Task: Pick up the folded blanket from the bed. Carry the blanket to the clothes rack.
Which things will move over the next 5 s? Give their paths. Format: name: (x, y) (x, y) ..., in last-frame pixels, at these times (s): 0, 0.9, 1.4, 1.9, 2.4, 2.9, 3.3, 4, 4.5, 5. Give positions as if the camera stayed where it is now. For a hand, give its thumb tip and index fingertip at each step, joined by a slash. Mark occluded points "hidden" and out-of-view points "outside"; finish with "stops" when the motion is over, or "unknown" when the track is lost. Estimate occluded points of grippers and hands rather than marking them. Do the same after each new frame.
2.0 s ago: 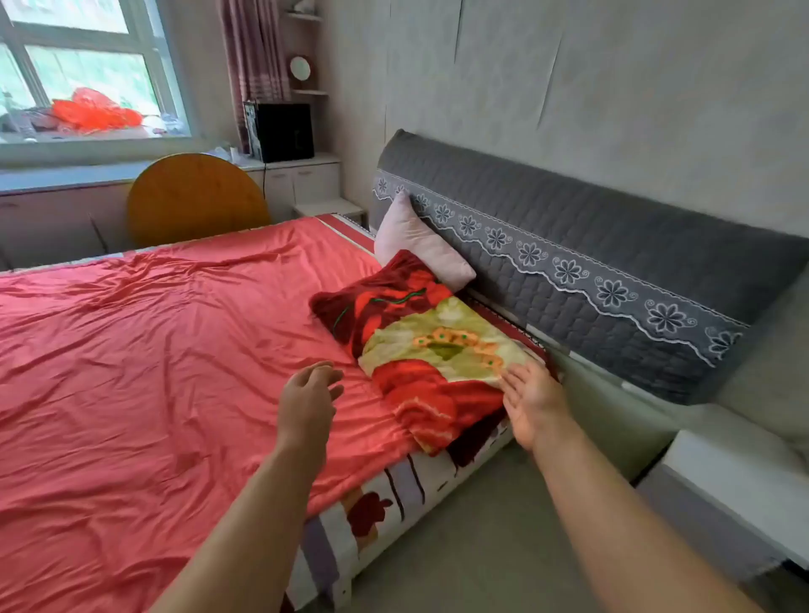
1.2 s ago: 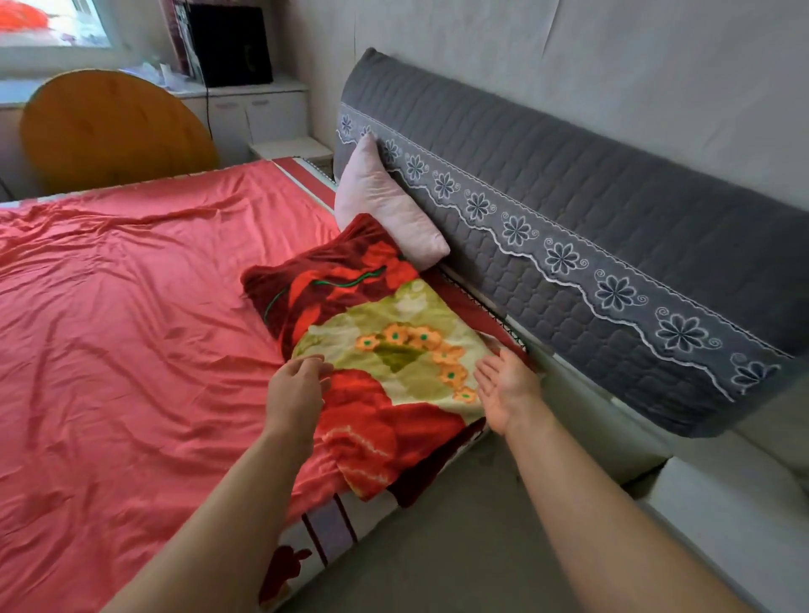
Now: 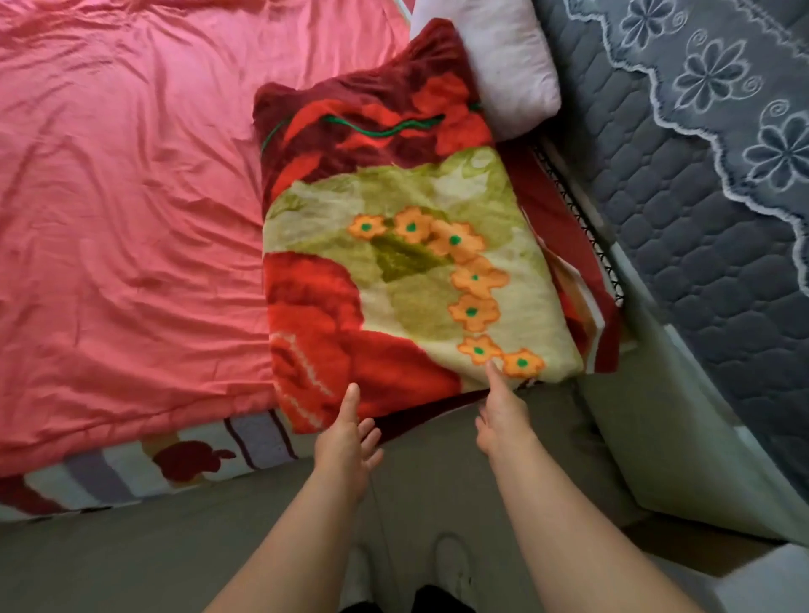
red floral fleece blanket: (392, 240) (403, 241) (398, 232) (401, 231) (400, 189) (373, 115) (268, 21) outside hidden hidden
left hand: (360, 386)/(363, 416) (388, 342)/(389, 354) (383, 302)/(395, 320) (383, 305)/(389, 330) (357, 231)/(374, 233) outside/(298, 15) unknown
right hand: (481, 356)/(485, 385) (485, 321)/(474, 321) (484, 286)/(469, 302) (485, 290)/(483, 296) (501, 206)/(490, 206) outside unknown

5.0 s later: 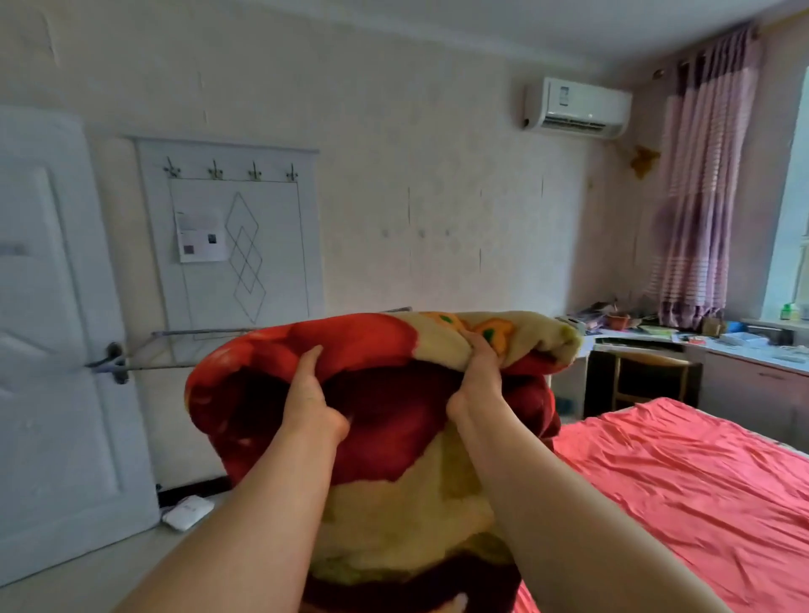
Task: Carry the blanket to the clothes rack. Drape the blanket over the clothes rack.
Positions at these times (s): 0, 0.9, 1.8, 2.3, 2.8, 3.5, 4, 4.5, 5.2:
red floral fleece blanket: (392, 461) (336, 377) (328, 325) (327, 306) (309, 268) (310, 297) (314, 318) (313, 325) (320, 332)
left hand: (333, 339)/(336, 351) (297, 302)/(297, 313) (301, 282)/(301, 292) (304, 251)/(305, 257) (289, 214)/(290, 219) (294, 261)/(295, 267) (296, 289)/(298, 296) (297, 291)/(294, 299) (309, 303)/(307, 310)
right hand: (452, 323)/(447, 336) (368, 288)/(369, 299) (346, 274)/(349, 282) (342, 245)/(344, 251) (325, 209)/(328, 213) (324, 258)/(326, 263) (323, 287)/(323, 291) (325, 294)/(323, 296) (343, 298)/(346, 303)

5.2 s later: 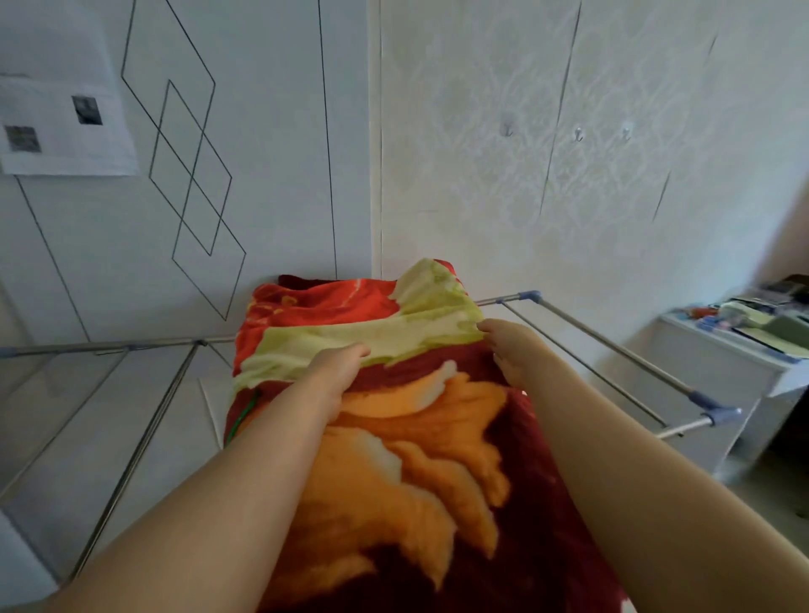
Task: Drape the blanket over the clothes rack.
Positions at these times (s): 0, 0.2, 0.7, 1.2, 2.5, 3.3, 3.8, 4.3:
red floral fleece blanket: (404, 442) (414, 454) (426, 516) (421, 537) (304, 458) (300, 489) (338, 444) (252, 422)
left hand: (371, 346)/(360, 358) (392, 375)/(381, 387) (507, 492)/(432, 435) (567, 574)/(471, 484) (64, 438)/(88, 437) (187, 476)/(174, 408) (274, 458)/(231, 376) (123, 434)/(91, 367)
right hand: (469, 323)/(473, 332) (503, 355)/(501, 355) (577, 449)/(582, 463) (563, 462)/(528, 469) (220, 340)/(255, 305) (264, 356)/(291, 363) (333, 313)/(378, 342) (220, 287)/(266, 258)

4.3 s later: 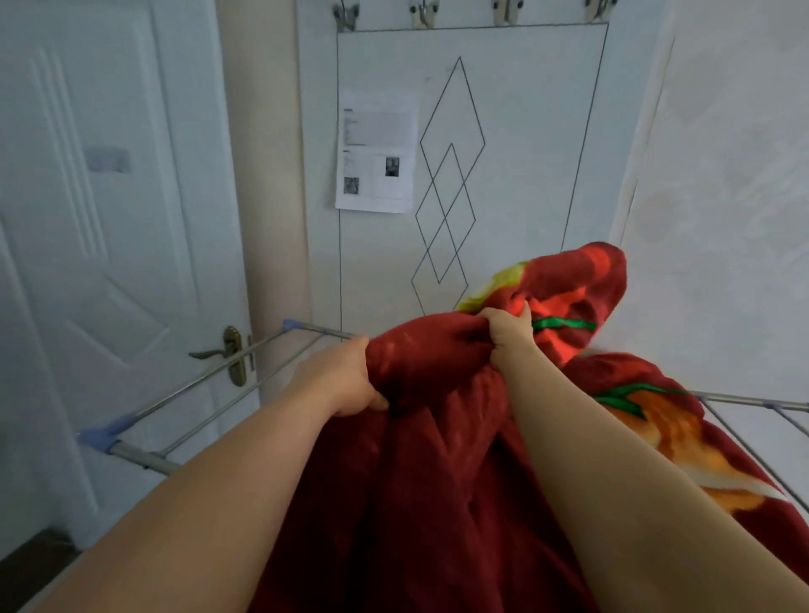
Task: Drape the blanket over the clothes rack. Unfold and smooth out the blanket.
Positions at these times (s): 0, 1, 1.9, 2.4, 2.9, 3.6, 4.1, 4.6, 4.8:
red floral fleece blanket: (474, 442) (349, 375) (363, 451) (387, 496) (376, 490) (286, 468) (284, 474) (324, 464) (339, 440)
left hand: (393, 414)/(380, 354) (200, 419)/(201, 403) (277, 423)/(249, 381) (321, 489)/(266, 421) (301, 469)/(284, 436) (130, 372)/(149, 350) (195, 447)/(185, 355) (270, 433)/(250, 352) (254, 423)/(251, 349)
right hand: (470, 314)/(506, 296) (284, 337)/(330, 322) (363, 407)/(369, 415) (393, 449)/(405, 458) (365, 462)/(400, 471) (212, 404)/(207, 404) (241, 391)/(236, 398) (338, 373)/(348, 384) (346, 360)/(360, 374)

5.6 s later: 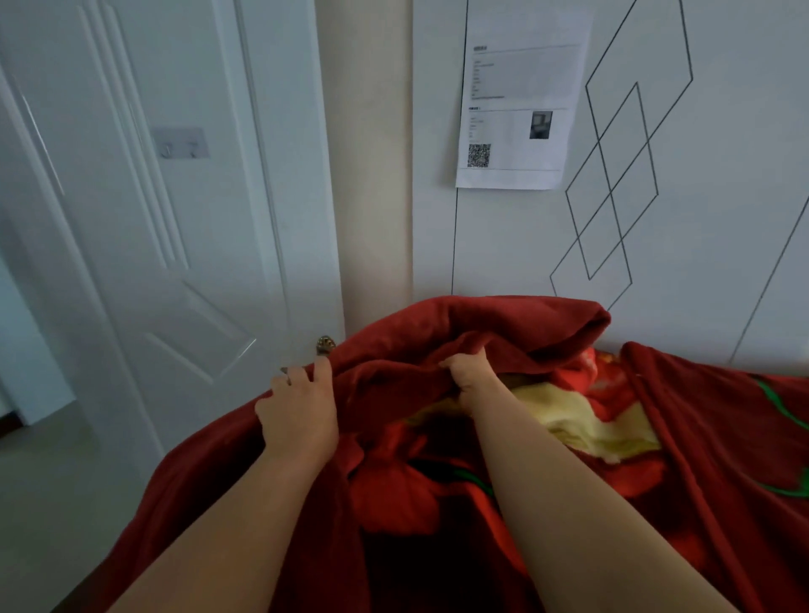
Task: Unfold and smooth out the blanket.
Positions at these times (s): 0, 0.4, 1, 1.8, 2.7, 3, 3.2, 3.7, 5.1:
red floral fleece blanket: (468, 468) (474, 496) (586, 590) outside (731, 607) (727, 574) (752, 564) outside outside
left hand: (326, 416)/(317, 357) (364, 424)/(338, 356) (559, 508)/(519, 421) outside outside outside outside outside outside
right hand: (438, 369)/(459, 341) (472, 394)/(484, 381) (663, 522)/(699, 491) outside outside outside outside unknown

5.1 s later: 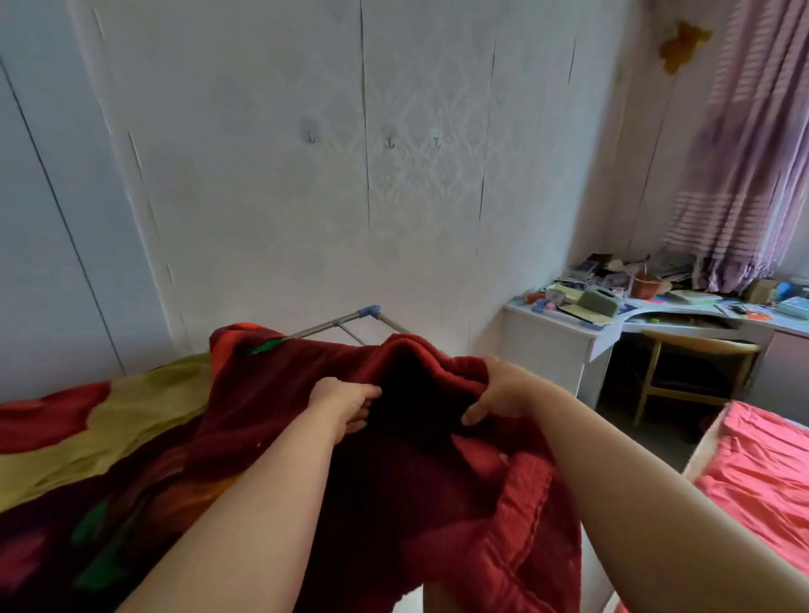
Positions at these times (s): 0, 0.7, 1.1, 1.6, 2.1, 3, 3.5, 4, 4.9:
red floral fleece blanket: (215, 480) (217, 448) (286, 386) (317, 382) (340, 398) (384, 373) (387, 392) (321, 399) (323, 451)
left hand: (384, 389)/(369, 397) (317, 368)/(321, 372) (392, 317)/(394, 314) (444, 318)/(439, 315) (370, 320)/(386, 311) (414, 294)/(416, 297) (425, 317)/(415, 301) (433, 377)/(399, 358) (474, 447)/(462, 443)
right hand: (466, 424)/(474, 371) (442, 354)/(431, 356) (502, 329)/(493, 334) (530, 357)/(523, 351) (450, 337)/(449, 322) (501, 303)/(499, 304) (471, 350)/(480, 350) (477, 368)/(491, 373) (521, 419)/(536, 421)

